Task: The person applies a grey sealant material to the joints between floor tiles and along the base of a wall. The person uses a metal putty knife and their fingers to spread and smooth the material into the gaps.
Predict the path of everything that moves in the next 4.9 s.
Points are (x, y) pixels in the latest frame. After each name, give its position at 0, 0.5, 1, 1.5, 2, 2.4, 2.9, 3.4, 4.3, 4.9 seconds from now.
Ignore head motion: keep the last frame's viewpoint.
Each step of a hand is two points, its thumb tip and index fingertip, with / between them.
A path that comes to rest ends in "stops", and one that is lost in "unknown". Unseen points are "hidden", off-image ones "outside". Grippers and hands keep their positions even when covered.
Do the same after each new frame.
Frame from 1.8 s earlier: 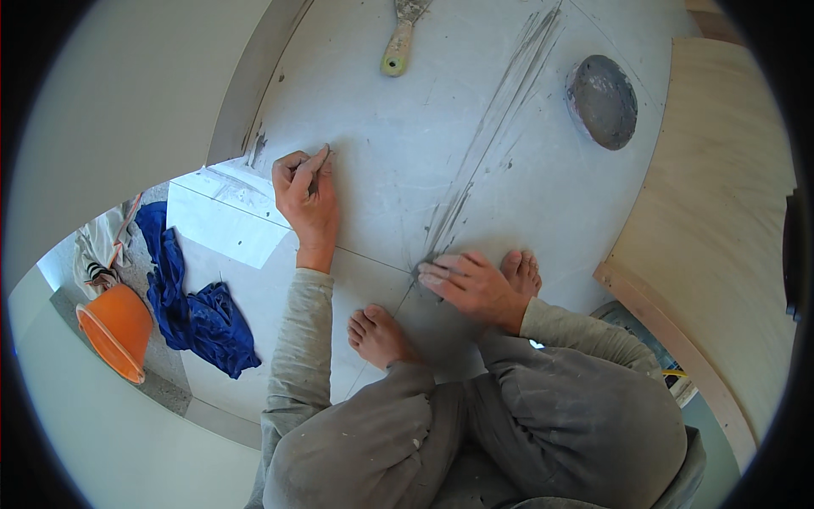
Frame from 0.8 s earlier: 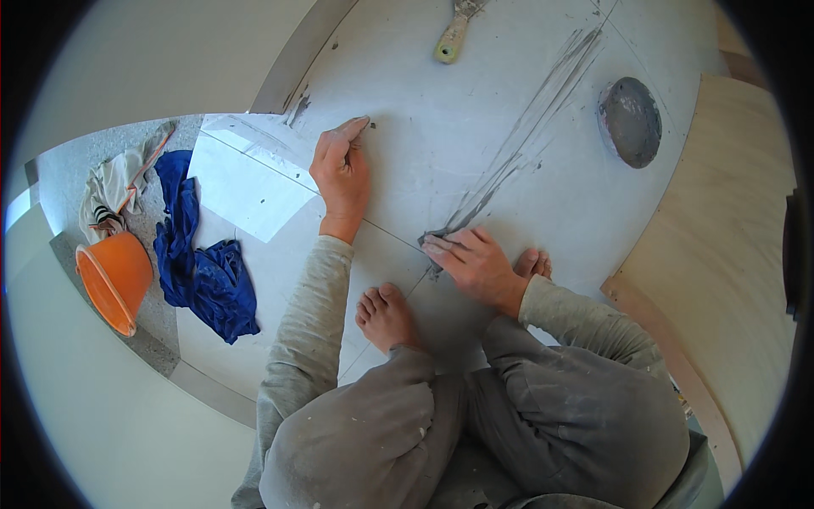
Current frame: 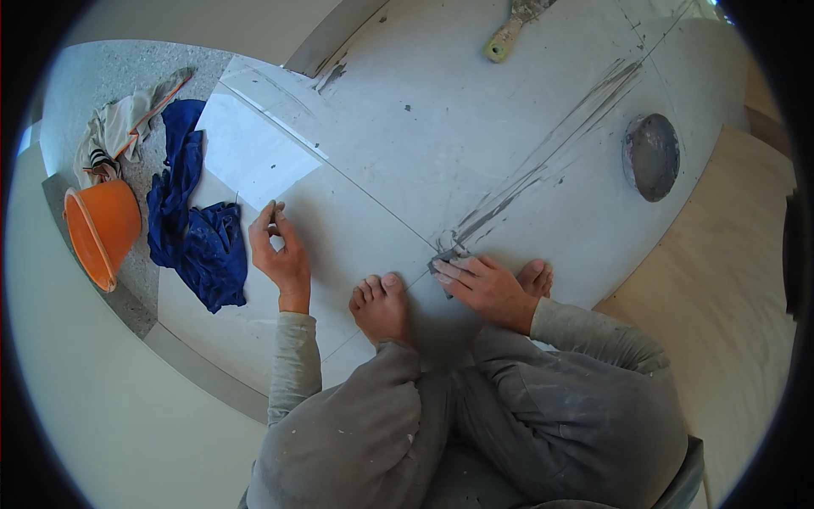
metal putty knife with yellow-green handle: (516, 22) (516, 22) (516, 22) (507, 8) (257, 155) (252, 100) (308, 137) (466, 266) (419, 246) (400, 242)
small grey sealant-covered spreader: (444, 267) (436, 241) (411, 204) (584, 179) (584, 172) (578, 170) (587, 168) (594, 176) (554, 167) (548, 166)
left hand: (278, 213)/(274, 201) (260, 228)/(256, 223) (278, 213)/(277, 207) (490, 51)/(476, 26) (291, 175)/(299, 179) (270, 99)/(287, 110) (339, 142)/(349, 153) (503, 280)/(511, 289) (435, 250)/(446, 262) (421, 250)/(433, 257)
right hand: (457, 292)/(445, 279) (455, 264)/(450, 262) (432, 204)/(416, 209) (586, 188)/(586, 169) (584, 179)/(583, 158) (578, 178)/(576, 158) (585, 178)/(586, 156) (596, 187)/(597, 166) (557, 176)/(552, 155) (550, 173)/(547, 152)

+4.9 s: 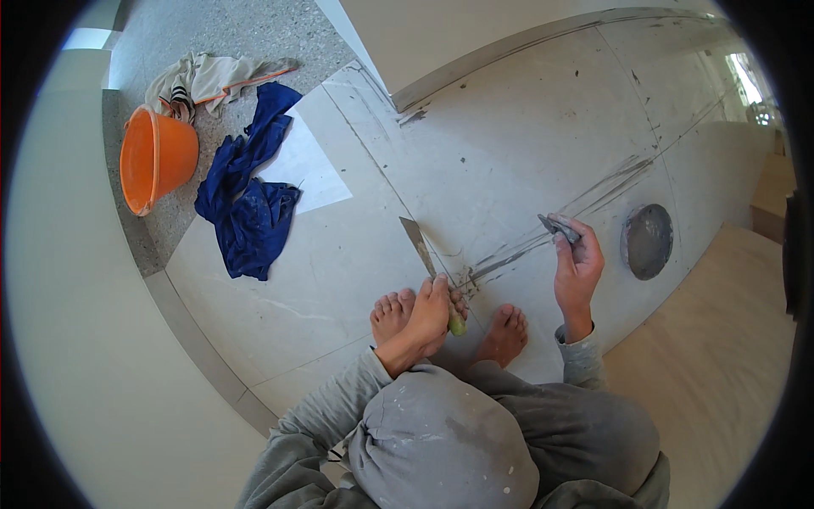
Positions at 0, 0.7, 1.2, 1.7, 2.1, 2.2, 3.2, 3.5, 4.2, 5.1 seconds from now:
metal putty knife with yellow-green handle: (429, 265) (244, 179) (312, 99) (412, 222) (331, 262) (300, 258) (239, 221) (239, 229) stops
small grey sealant-covered spreader: (560, 229) (520, 208) (526, 207) (548, 218) (453, 200) (405, 168) (335, 75) (331, 111) (347, 129) (364, 173)
dark blue cloth: (247, 193) (247, 193) (250, 188) (324, 211) (320, 239) (308, 238) (279, 241) stops
left hand: (442, 278)/(450, 287) (269, 190)/(263, 208) (322, 114)/(307, 119) (428, 245)/(409, 247) (344, 287)/(333, 282) (310, 279)/(299, 277) (258, 237)/(243, 230) (257, 244)/(243, 239) stops
right hand: (560, 236)/(561, 218) (522, 214)/(520, 197) (527, 214)/(526, 196) (547, 225)/(550, 206) (457, 202)/(455, 184) (410, 171)/(408, 151) (344, 78)/(337, 68) (341, 121)/(336, 112) (363, 129)/(352, 127) (378, 182)/(366, 167)

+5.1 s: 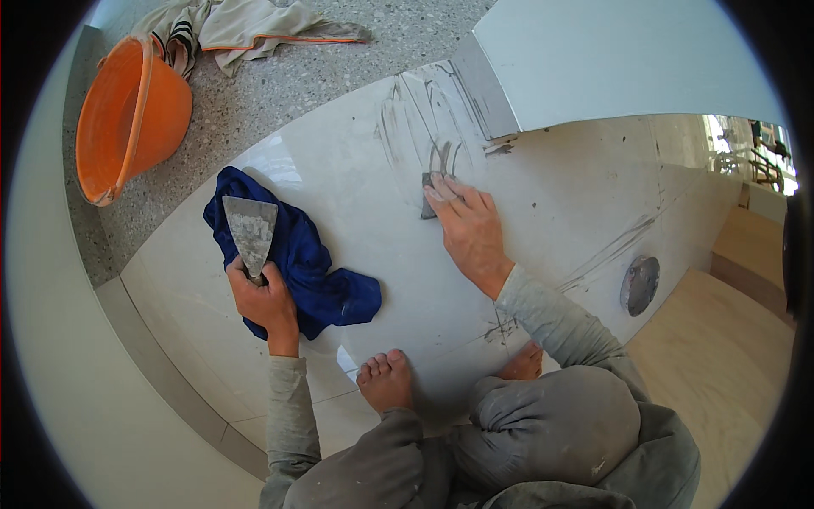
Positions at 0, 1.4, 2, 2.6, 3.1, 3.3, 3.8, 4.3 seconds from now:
metal putty knife with yellow-green handle: (252, 247) (222, 232) (256, 225) (260, 243) (258, 236) stops
small grey sealant-covered spreader: (432, 196) (622, 298) (612, 285) (464, 264) (477, 285) (489, 299) (508, 305) (496, 322)
left hand: (261, 263)/(245, 254) (231, 255)/(214, 245) (258, 259)/(239, 241) (267, 269)/(247, 250) (262, 266)/(241, 248) stops
right hand: (448, 210)/(438, 190) (617, 302)/(623, 293) (608, 288)/(609, 275) (473, 270)/(466, 253) (485, 297)/(477, 282) (495, 311)/(486, 298) (516, 316)/(516, 316) (517, 335)/(514, 333)

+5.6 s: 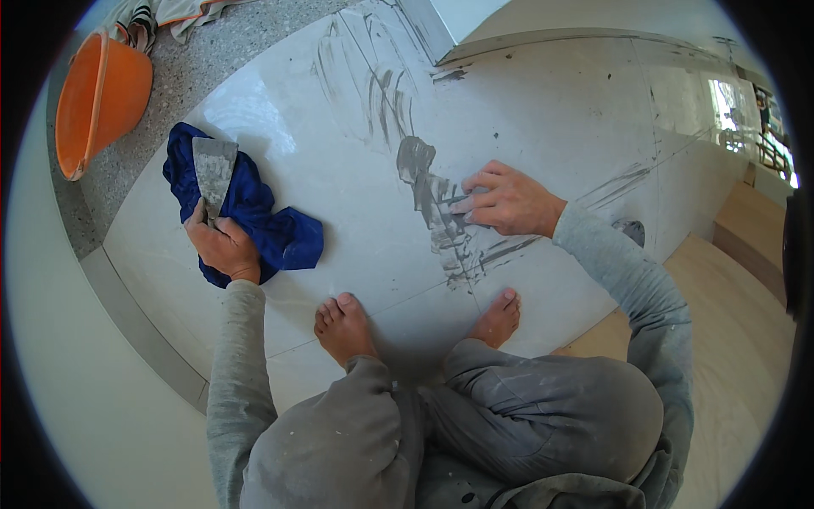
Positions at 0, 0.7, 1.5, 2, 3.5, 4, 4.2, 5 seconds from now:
metal putty knife with yellow-green handle: (212, 187) (210, 184) (210, 185) (216, 181) (227, 180) stops
small grey sealant-covered spreader: (467, 207) (418, 167) (439, 213) (392, 99) (378, 74) (340, 40) (363, 50) (474, 239)
right hand: (477, 220)/(472, 220) (436, 188)/(422, 177) (453, 227)/(438, 220) (417, 121)/(394, 104) (392, 83)/(375, 66) (361, 46)/(352, 43) (376, 45)/(369, 46) (487, 238)/(467, 225)

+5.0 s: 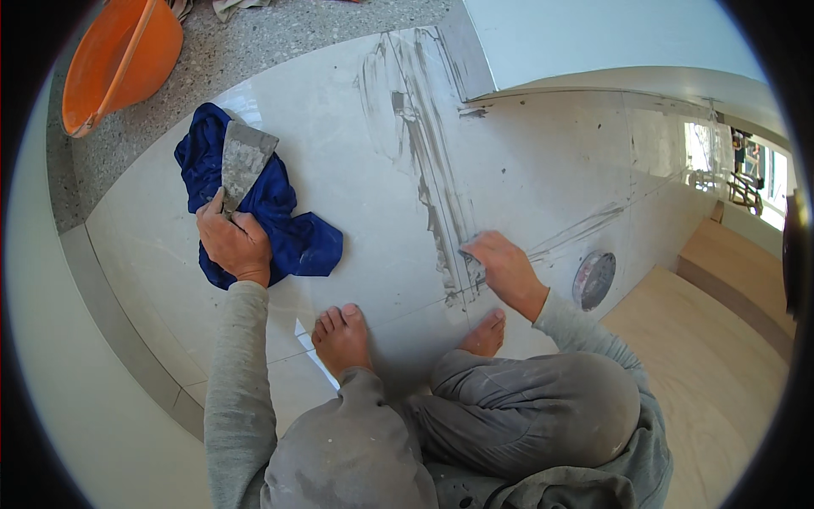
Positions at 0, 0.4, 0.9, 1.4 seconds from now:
metal putty knife with yellow-green handle: (239, 176) (235, 176) (238, 186) (252, 189)
small grey sealant-covered spreader: (472, 261) (425, 106) (435, 161) (374, 39)
right hand: (483, 260)/(467, 248) (447, 119)/(431, 110) (453, 170)/(437, 159) (397, 52)/(378, 43)

